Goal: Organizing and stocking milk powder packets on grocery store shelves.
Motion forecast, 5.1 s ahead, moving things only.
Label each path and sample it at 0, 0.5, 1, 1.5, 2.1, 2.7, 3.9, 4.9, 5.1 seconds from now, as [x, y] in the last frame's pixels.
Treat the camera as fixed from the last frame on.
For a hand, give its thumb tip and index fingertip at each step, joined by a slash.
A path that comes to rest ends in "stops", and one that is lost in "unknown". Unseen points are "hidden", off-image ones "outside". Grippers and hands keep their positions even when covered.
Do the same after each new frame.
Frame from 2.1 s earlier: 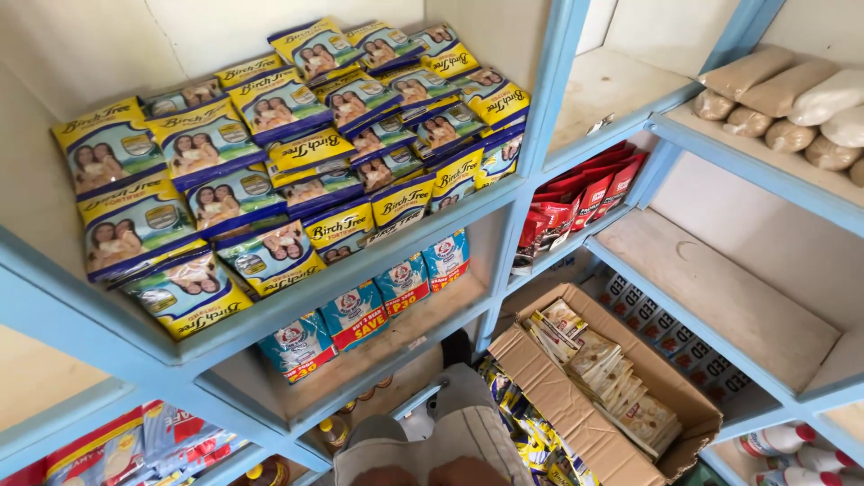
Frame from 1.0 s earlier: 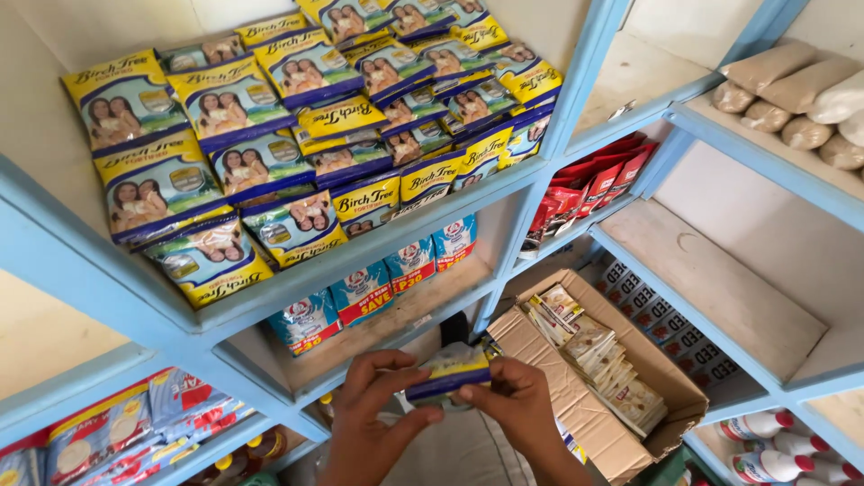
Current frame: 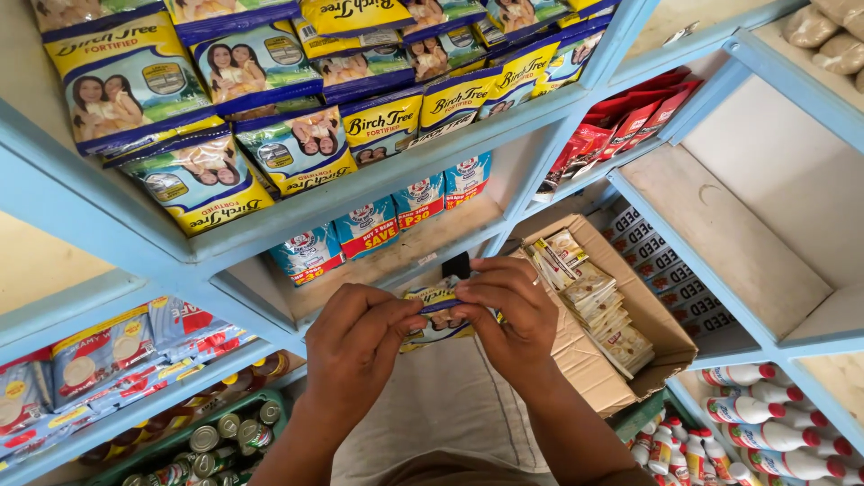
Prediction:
yellow Birch Tree milk packet: [439, 313] [448, 320] [594, 8] outside outside hidden hidden hidden hidden
yellow Birch Tree milk packet: hidden hidden hidden hidden hidden hidden hidden [536, 370] [572, 365]
left hand: [419, 318]/[412, 302] [418, 288]/[415, 281] [552, 19]/outside outside outside [554, 336]/[566, 317] [504, 340]/[507, 336] [514, 335]/[513, 331] [514, 341]/[515, 332]
right hand: [451, 304]/[464, 289] [459, 337]/[495, 290] [614, 35]/[634, 19] [641, 64]/[670, 30] [628, 191]/[638, 173] [539, 379]/[541, 374] [513, 341]/[522, 339] [548, 390]/[551, 379] [584, 393]/[585, 378]

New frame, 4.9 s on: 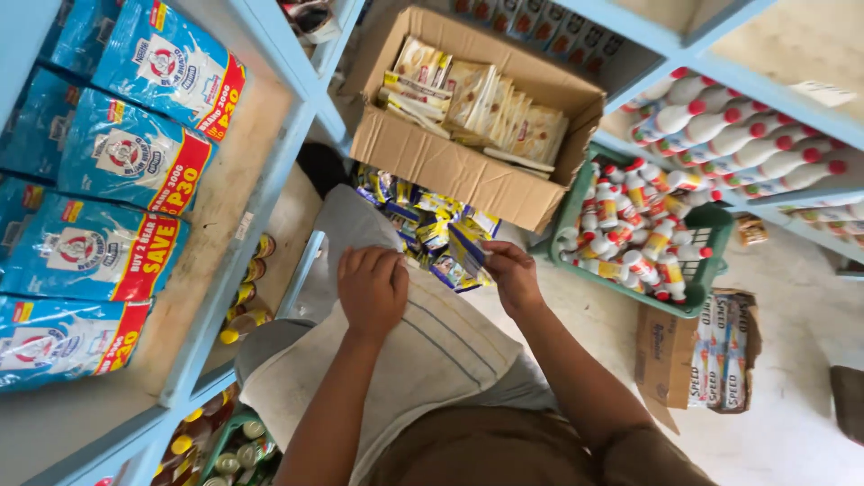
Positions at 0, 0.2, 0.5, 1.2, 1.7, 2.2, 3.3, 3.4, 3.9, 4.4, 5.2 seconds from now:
yellow Birch Tree milk packet: [468, 248] [485, 238] [499, 442] outside outside [424, 403] [453, 380] [461, 362] [456, 329] [346, 485] [288, 476]
yellow Birch Tree milk packet: hidden hidden [407, 368] outside outside [341, 470] outside outside [363, 448] outside outside
left hand: [402, 262]/[400, 256] [405, 269]/[401, 259] [467, 427]/[452, 342] outside outside outside outside outside [461, 440]/[429, 376] [336, 454]/[324, 432] outside
right hand: [491, 258]/[488, 245] [514, 256]/[505, 243] [492, 399]/[480, 417] outside/[506, 454] outside/[487, 484] outside/[496, 465] outside/[486, 480] [492, 457]/[489, 440] [462, 317]/[457, 301] [351, 431]/[287, 350] [301, 417]/[291, 416]

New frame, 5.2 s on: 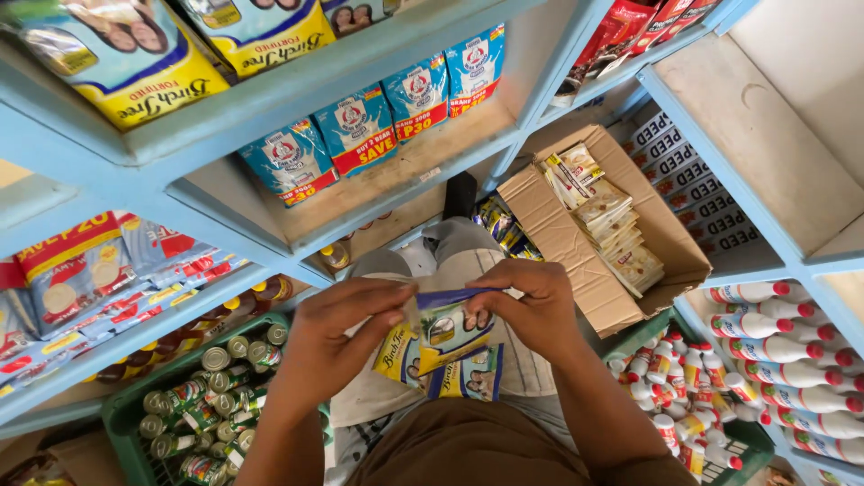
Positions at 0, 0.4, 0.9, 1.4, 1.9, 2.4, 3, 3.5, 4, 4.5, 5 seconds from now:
yellow Birch Tree milk packet: [454, 324] [435, 333] [426, 354] [458, 322] [453, 153] outside outside outside outside outside outside
yellow Birch Tree milk packet: [439, 369] [439, 369] hidden hidden hidden hidden hidden hidden hidden hidden [396, 329]
left hand: [401, 318]/[407, 292] [423, 342]/[416, 322] [369, 402]/[386, 385] [393, 338]/[368, 324] [411, 195]/[368, 70] outside outside outside outside [407, 299]/[408, 285] [382, 327]/[396, 310]
right hand: [471, 299]/[467, 294] [436, 329]/[444, 316] [484, 392]/[490, 384] [475, 343]/[480, 305] [459, 200]/[515, 124] [474, 84]/outside outside outside outside unknown

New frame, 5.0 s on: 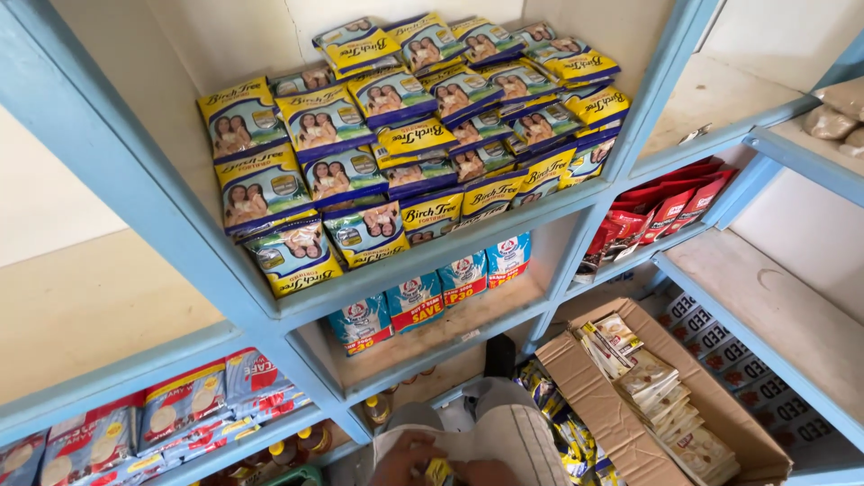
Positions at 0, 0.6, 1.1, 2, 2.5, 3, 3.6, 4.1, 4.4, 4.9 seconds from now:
yellow Birch Tree milk packet: [439, 472] [452, 412] [463, 403] [445, 427] outside [503, 458] [374, 375] [407, 334] [431, 422] outside
beige striped cloth: [486, 441] [486, 441] [486, 441] [486, 441] [486, 441] outside [25, 399] stops
left hand: [425, 466]/[440, 447] [427, 391]/[429, 378] [441, 415]/[417, 379] [424, 434]/[416, 422] [416, 485]/[409, 468] [374, 468]/[377, 459] [44, 310]/[30, 300] [402, 325]/[396, 303] [413, 391]/[405, 385] [425, 466]/[414, 452]
right hand: [464, 477]/[453, 464] [480, 425]/[484, 414] [478, 390]/[481, 387] [466, 421]/[467, 403] [474, 474]/[474, 464] [528, 430]/[531, 429] [394, 345]/[397, 335] [418, 323]/[424, 312] [434, 391]/[440, 376] [443, 457]/[453, 449]

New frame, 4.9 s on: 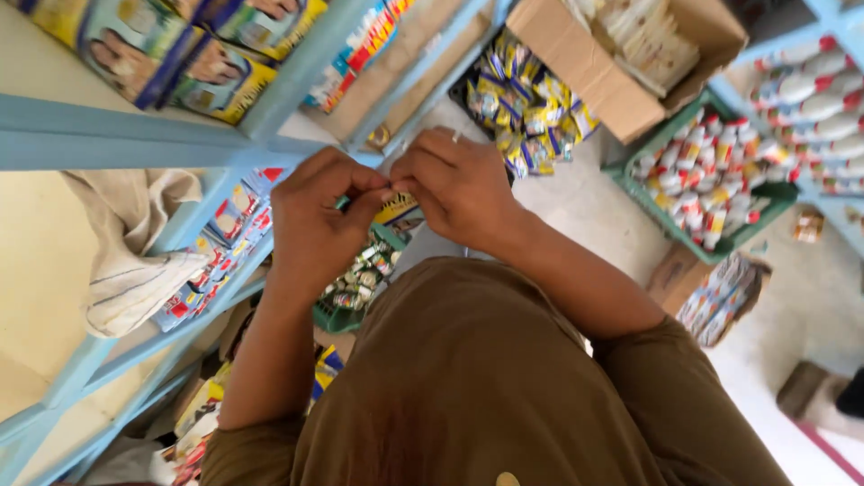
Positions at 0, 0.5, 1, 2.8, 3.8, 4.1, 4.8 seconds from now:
yellow Birch Tree milk packet: [396, 207] [431, 190] [512, 192] hidden hidden hidden hidden
left hand: [389, 192]/[377, 187] [427, 184]/[423, 174] [478, 174]/[476, 172] unknown
right hand: [398, 182]/[400, 175] [436, 180]/[444, 171] [501, 190]/[506, 134] unknown

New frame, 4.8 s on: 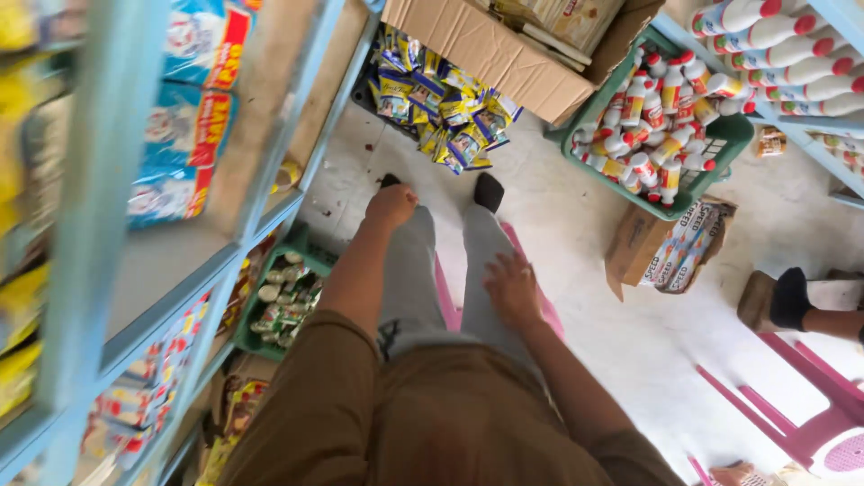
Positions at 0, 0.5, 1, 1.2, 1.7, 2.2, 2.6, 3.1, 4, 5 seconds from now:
strip of yellow Birch Tree milk packets: hidden hidden [470, 105] [470, 126] [410, 141] [325, 392] [403, 425] [381, 361] [340, 411] [387, 457]
left hand: [417, 199]/[413, 197] [466, 66]/[446, 52] [464, 121]/[453, 128] [481, 197]/[470, 201] [361, 214]/[321, 186] [308, 338]/[319, 302] [374, 423]/[368, 392] [57, 430]/[28, 435] [255, 427]/[247, 360] outside/[367, 423]
right hand: [488, 277]/[489, 261] [527, 265]/[529, 244] [535, 238]/[532, 225] [541, 155]/[508, 175] [434, 181]/[397, 132] [383, 313]/[358, 234] [435, 397]/[477, 331] [417, 381]/[437, 350] [333, 415]/[366, 353] [416, 471]/[431, 406]

